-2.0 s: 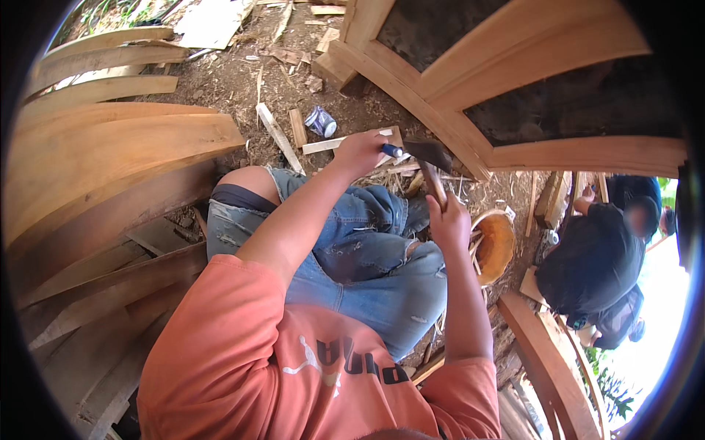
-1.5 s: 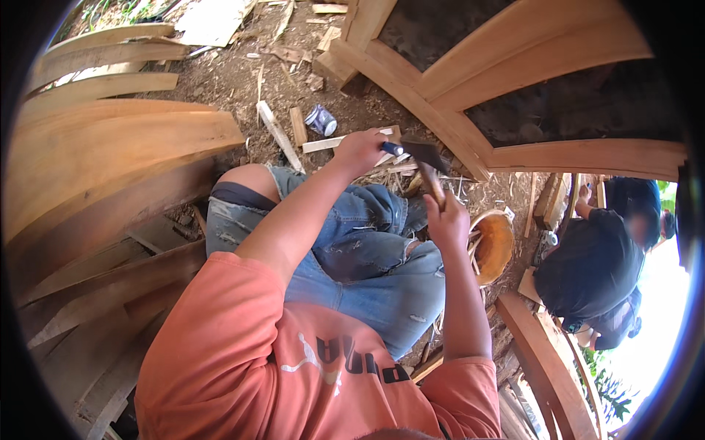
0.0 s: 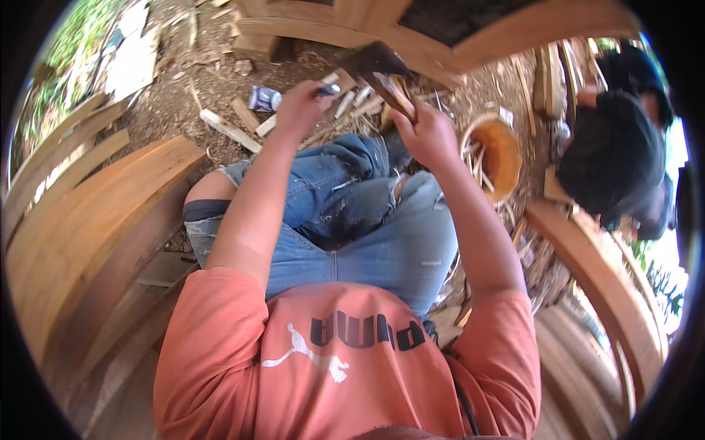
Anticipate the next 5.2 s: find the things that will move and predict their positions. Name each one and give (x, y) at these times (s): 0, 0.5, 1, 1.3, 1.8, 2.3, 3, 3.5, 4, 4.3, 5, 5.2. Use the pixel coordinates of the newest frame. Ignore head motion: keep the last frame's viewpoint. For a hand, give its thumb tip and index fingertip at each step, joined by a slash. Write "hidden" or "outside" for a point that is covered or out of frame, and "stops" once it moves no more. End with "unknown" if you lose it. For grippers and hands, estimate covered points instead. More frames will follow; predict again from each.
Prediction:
hatchet with wooden handle: (389, 90) (395, 78) (368, 80) (362, 85) (379, 119) (402, 95) (384, 100) (414, 89) (359, 124) (365, 113) (353, 128) (371, 148)
blue-handled chisel: (326, 90) (287, 66) (269, 54) (282, 67) (312, 97) (327, 93) (338, 90) (297, 77) (274, 65) (250, 61) (240, 51) (274, 69)
thin pale wooden strip: (272, 121) (296, 101) (290, 101) (295, 105) (284, 113) (270, 123) (270, 123) (318, 96) (296, 107) (304, 94) (324, 114) (348, 169)
left hand: (329, 98)/(324, 92) (301, 78)/(298, 74) (284, 62)/(277, 57) (296, 75)/(291, 69) (320, 97)/(321, 90) (330, 101)/(326, 91) (333, 100)/(336, 93) (307, 90)/(304, 83) (287, 74)/(280, 67) (260, 60)/(257, 54) (242, 46)/(252, 29) (292, 87)/(285, 49)
right hand: (388, 115)/(405, 116) (388, 99)/(392, 111) (370, 103)/(377, 111) (366, 106)/(375, 113) (386, 132)/(398, 126) (390, 117)/(405, 117) (388, 117)/(409, 118) (412, 115)/(427, 129) (362, 135)/(376, 140) (371, 128)/(383, 135) (364, 142)/(370, 129) (395, 158)/(415, 119)

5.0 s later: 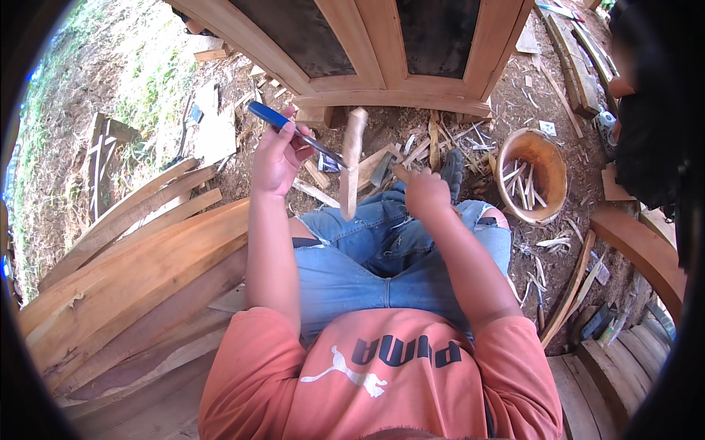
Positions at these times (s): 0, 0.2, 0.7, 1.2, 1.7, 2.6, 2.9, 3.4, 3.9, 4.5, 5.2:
hatchet with wooden handle: (401, 173) (418, 179) stops
blue-handled chisel: (289, 128) (307, 138) (322, 189) (336, 200) (349, 181) (418, 323) (427, 302) (443, 296) (456, 297) (464, 289) (420, 291)
thin pale wooden strip: (351, 163) (355, 195) (344, 285) (341, 314) (371, 296) (362, 279) (362, 274) (360, 267) (370, 290) (310, 265) (323, 252)
left hand: (288, 125)/(294, 110) (320, 148)/(313, 123) (334, 200)/(328, 171) (347, 276)/(348, 250) (377, 288)/(359, 272) (373, 268)/(351, 263) (375, 265)/(350, 260) (366, 260)/(350, 251) (377, 279)/(376, 282) (332, 249)/(313, 237) (348, 243)/(324, 233)
right hand: (413, 184)/(417, 172) (411, 187)/(414, 151) (385, 254)/(387, 250) (377, 285)/(391, 279) (402, 269)/(416, 270) (433, 318)/(437, 293) (419, 316)/(425, 303) (435, 310)/(451, 302) (443, 305)/(457, 306) (454, 297)/(458, 307) (421, 304)/(414, 294)

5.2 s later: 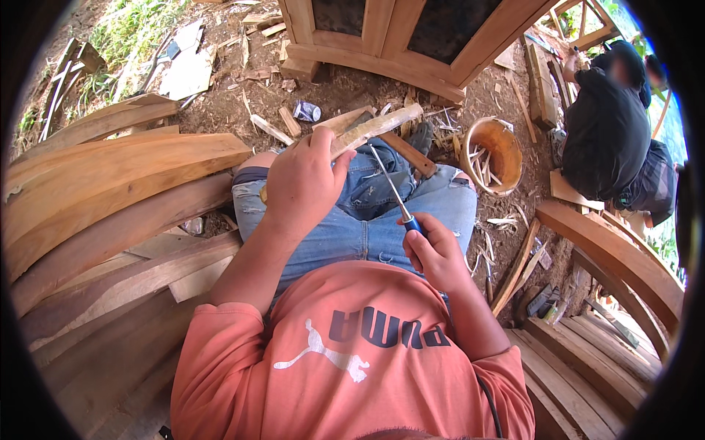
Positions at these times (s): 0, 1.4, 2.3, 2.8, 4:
blue-handled chisel: (409, 219) (416, 197) (380, 140) (368, 134) (333, 93)
thin pale wooden strip: (350, 139) (326, 102) (334, 116) (333, 115) (335, 91)
left hand: (350, 156)/(328, 143) (331, 119)/(319, 108) (336, 127)/(337, 126) (338, 127)/(338, 123) (342, 103)/(340, 98)
right hand: (410, 231)/(401, 224) (420, 219)/(415, 193) (384, 146)/(376, 139) (366, 137)/(363, 131) (413, 167)/(426, 160)

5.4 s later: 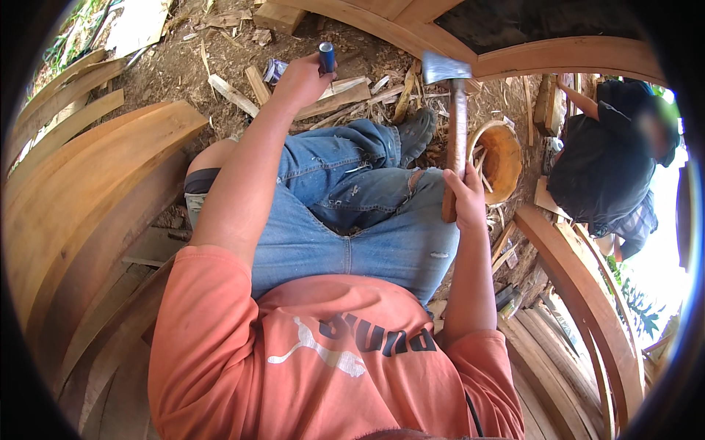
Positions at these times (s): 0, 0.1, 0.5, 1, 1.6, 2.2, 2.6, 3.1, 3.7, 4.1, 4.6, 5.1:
hatchet with wooden handle: (456, 126) (472, 129) (485, 137) (473, 130) (405, 111) (396, 103) (409, 102) (406, 105) (371, 132) (377, 114) stops
blue-handled chisel: (327, 62) (326, 61) (327, 64) (330, 68) (339, 71) (349, 71) (343, 69) (327, 68) (317, 62) (322, 67) (318, 65) (324, 66)
thin pale wooden strip: (337, 86) (337, 86) (337, 86) (337, 86) (337, 86) (337, 86) (302, 89) (322, 94) (334, 90) stops
left hand: (334, 76)/(331, 68) (334, 75)/(331, 67) (334, 77)/(331, 68) (332, 79)/(330, 73) (349, 81)/(339, 75) (353, 78)/(345, 75) (347, 77)/(340, 71) (338, 77)/(331, 76) (333, 70)/(327, 67) (333, 76)/(323, 73) (333, 76)/(328, 74) (340, 77)/(333, 74)
right hand: (447, 172)/(449, 161) (453, 172)/(458, 157) (464, 172)/(465, 165) (460, 165)/(458, 165) (398, 166)/(411, 161) (395, 155)/(413, 138) (397, 150)/(414, 149) (400, 152)/(413, 155) (375, 155)/(386, 159) (378, 138)/(389, 140) stops

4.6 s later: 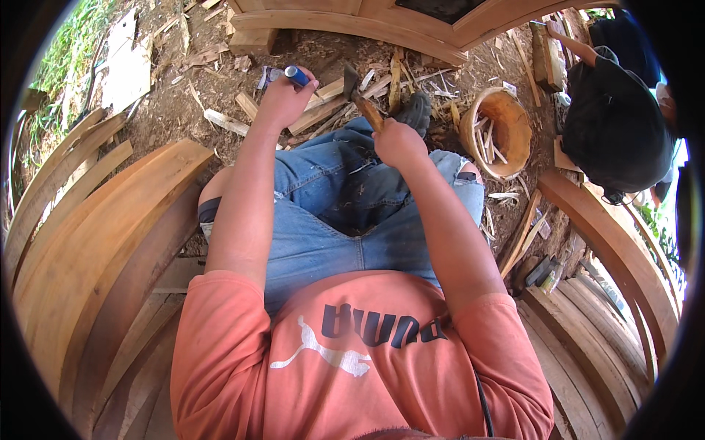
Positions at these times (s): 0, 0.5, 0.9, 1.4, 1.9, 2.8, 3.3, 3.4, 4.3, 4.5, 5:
hatchet with wooden handle: (370, 111) (369, 113) (377, 117) (382, 134) (434, 192) stops
blue-handled chisel: (298, 77) (305, 77) (310, 77) (307, 101) (329, 136) (349, 247) (340, 253) (338, 253) (310, 226) (318, 257) (312, 235)
thin pale wooden strip: (315, 102) (320, 100) (324, 96) (333, 91) (307, 171) (378, 278) (369, 279) (368, 278) (369, 267) (374, 265) (370, 254)
left hand: (316, 84)/(311, 83) (322, 83)/(316, 82) (314, 83)/(305, 78) (309, 108)/(302, 99) (341, 159)/(337, 148) (371, 284)/(366, 270) (360, 291)/(346, 257) (360, 290)/(338, 254) (356, 280)/(324, 234) (348, 280)/(324, 253) (345, 262)/(323, 239)
right hand: (376, 133)/(388, 134) (376, 135)/(387, 135) (382, 138)/(392, 140) (379, 149)/(390, 151) (385, 151)/(394, 130) (404, 282)/(425, 266) (389, 289)/(411, 276) (390, 289)/(412, 278) (397, 274)/(414, 265) (397, 273)/(413, 263) (411, 258)/(416, 235)

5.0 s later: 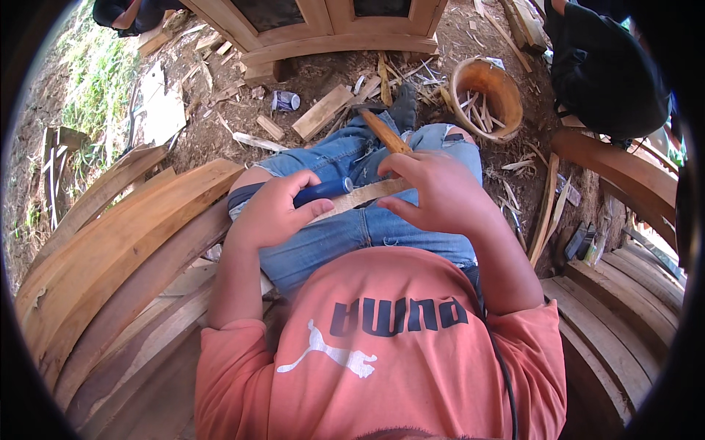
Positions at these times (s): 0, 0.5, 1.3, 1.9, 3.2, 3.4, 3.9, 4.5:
hatchet with wooden handle: (381, 130) (381, 130) (382, 108) (336, 108) (336, 104) (331, 92) (329, 89) (338, 100)
blue-handled chisel: (308, 195) (274, 125) (254, 130) stops
thin pale wooden strip: (352, 198) (322, 154) (322, 117) (326, 117) (327, 112) stops
left hand: (333, 209)/(317, 196) (289, 124)/(275, 118) (313, 125)/(314, 118) (318, 124)/(318, 119) (318, 120)/(318, 118) stops
right hand: (387, 194)/(387, 173) (363, 147)/(370, 140) (395, 126)/(407, 131) (362, 137)/(371, 124) (364, 133)/(373, 119) (358, 125)/(368, 111) (356, 121)/(366, 111) (363, 125)/(374, 115)

